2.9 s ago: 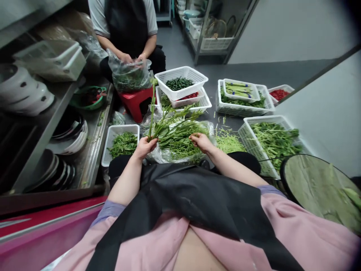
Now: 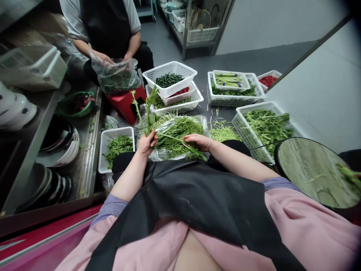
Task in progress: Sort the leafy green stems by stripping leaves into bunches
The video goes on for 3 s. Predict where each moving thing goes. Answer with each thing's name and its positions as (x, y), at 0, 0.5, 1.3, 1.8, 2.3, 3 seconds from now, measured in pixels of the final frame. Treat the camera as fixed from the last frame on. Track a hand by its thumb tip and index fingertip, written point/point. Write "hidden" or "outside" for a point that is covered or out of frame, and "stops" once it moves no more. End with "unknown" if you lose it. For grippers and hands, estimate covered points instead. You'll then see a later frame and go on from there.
small bunch of green stems: (149, 120) (160, 120) (161, 125) (172, 126) (171, 124) (181, 128)
handful of stripped green leaves: (195, 151) (196, 146) (201, 152) (183, 147) (198, 136) hidden
left hand: (156, 130)/(155, 132) (166, 137)/(165, 137) (167, 136)/(165, 138) (171, 140)/(169, 144) (172, 142)/(171, 145) (177, 138)/(177, 141)
right hand: (184, 142)/(183, 143) (190, 133)/(195, 135) (177, 141)/(178, 144) (177, 146)/(182, 147) (194, 132)/(197, 133) (209, 134)/(206, 136)

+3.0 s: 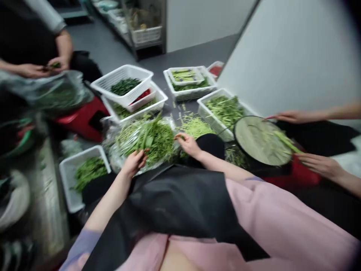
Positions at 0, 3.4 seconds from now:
left hand: (145, 152)/(148, 153) (145, 154)/(138, 153)
right hand: (175, 139)/(173, 140) (165, 152)/(168, 156)

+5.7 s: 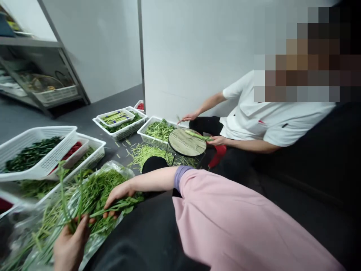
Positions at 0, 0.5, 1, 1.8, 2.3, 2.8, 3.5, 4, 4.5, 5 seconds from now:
small bunch of green stems: (73, 202) (69, 216) (64, 231) (72, 224) (50, 244) (63, 234) hidden hidden hidden hidden
handful of stripped green leaves: (125, 202) hidden hidden hidden (109, 202) (106, 226) (122, 167) (110, 190) (114, 193) (123, 183)

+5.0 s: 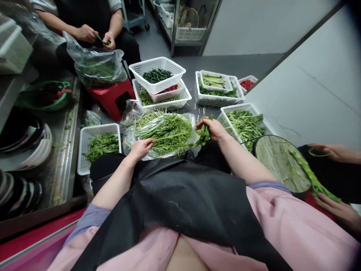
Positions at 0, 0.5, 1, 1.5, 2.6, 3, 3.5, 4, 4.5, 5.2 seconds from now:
handful of stripped green leaves: (204, 132) (179, 140) (190, 140) (174, 138) (171, 131) (202, 114) (187, 137) (187, 136) (186, 152) (173, 149)
left hand: (155, 143)/(155, 145) (157, 145)/(158, 145) (158, 143)/(159, 142) (159, 143)/(160, 142) (160, 139)/(161, 140) (151, 134)/(153, 137) (150, 133)/(151, 136) (153, 137)/(154, 141) (157, 140)/(158, 142) (160, 142)/(160, 143)
right hand: (200, 118)/(201, 122) (172, 145)/(172, 144) (179, 140)/(183, 141) (172, 140)/(172, 139) (166, 134)/(164, 129) (195, 118)/(196, 117) (184, 142)/(183, 141) (177, 130)/(180, 131) (172, 151)/(173, 150) (165, 149)/(167, 148)

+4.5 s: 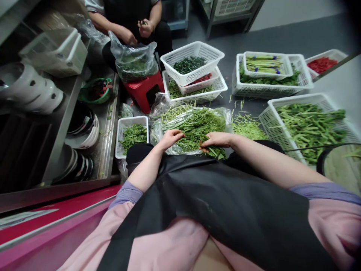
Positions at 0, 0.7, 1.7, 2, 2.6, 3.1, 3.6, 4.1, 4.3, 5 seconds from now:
handful of stripped green leaves: (214, 151) (200, 145) (192, 135) (234, 118) (130, 128) hidden hidden hidden hidden hidden
left hand: (185, 135)/(185, 137) (187, 137)/(187, 138) (184, 136)/(186, 135) (184, 138)/(185, 134) (185, 150)/(185, 146) (180, 145)/(182, 144) (182, 148)/(185, 147) (183, 144)/(185, 145) (180, 147)/(184, 147) (178, 142)/(179, 142)
right hand: (200, 148)/(202, 147) (193, 145)/(195, 145) (196, 132)/(195, 132) (232, 107)/(229, 109) unknown

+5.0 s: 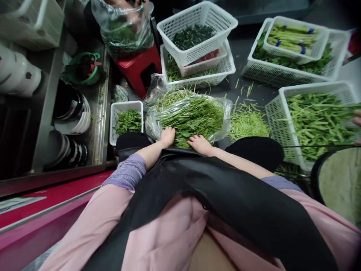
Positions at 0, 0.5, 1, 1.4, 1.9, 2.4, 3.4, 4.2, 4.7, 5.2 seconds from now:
large bunch of leafy green stems: hidden hidden (181, 136) (181, 136) (178, 131) (189, 118) (221, 111) outside outside hidden
left hand: (172, 133)/(174, 132) (174, 130)/(177, 124) (175, 131)/(178, 128) (173, 131)/(175, 130) (175, 134)/(174, 130) (176, 123)/(177, 117) (183, 128)/(182, 118) (181, 120)/(183, 117) (197, 129)/(201, 119) (189, 116)/(196, 115)
right hand: (192, 144)/(188, 143) (192, 147)/(188, 142) (186, 131)/(185, 131) (185, 133)/(183, 130) (179, 134)/(176, 126) (192, 120)/(190, 117) (211, 105)/(215, 103) outside unknown

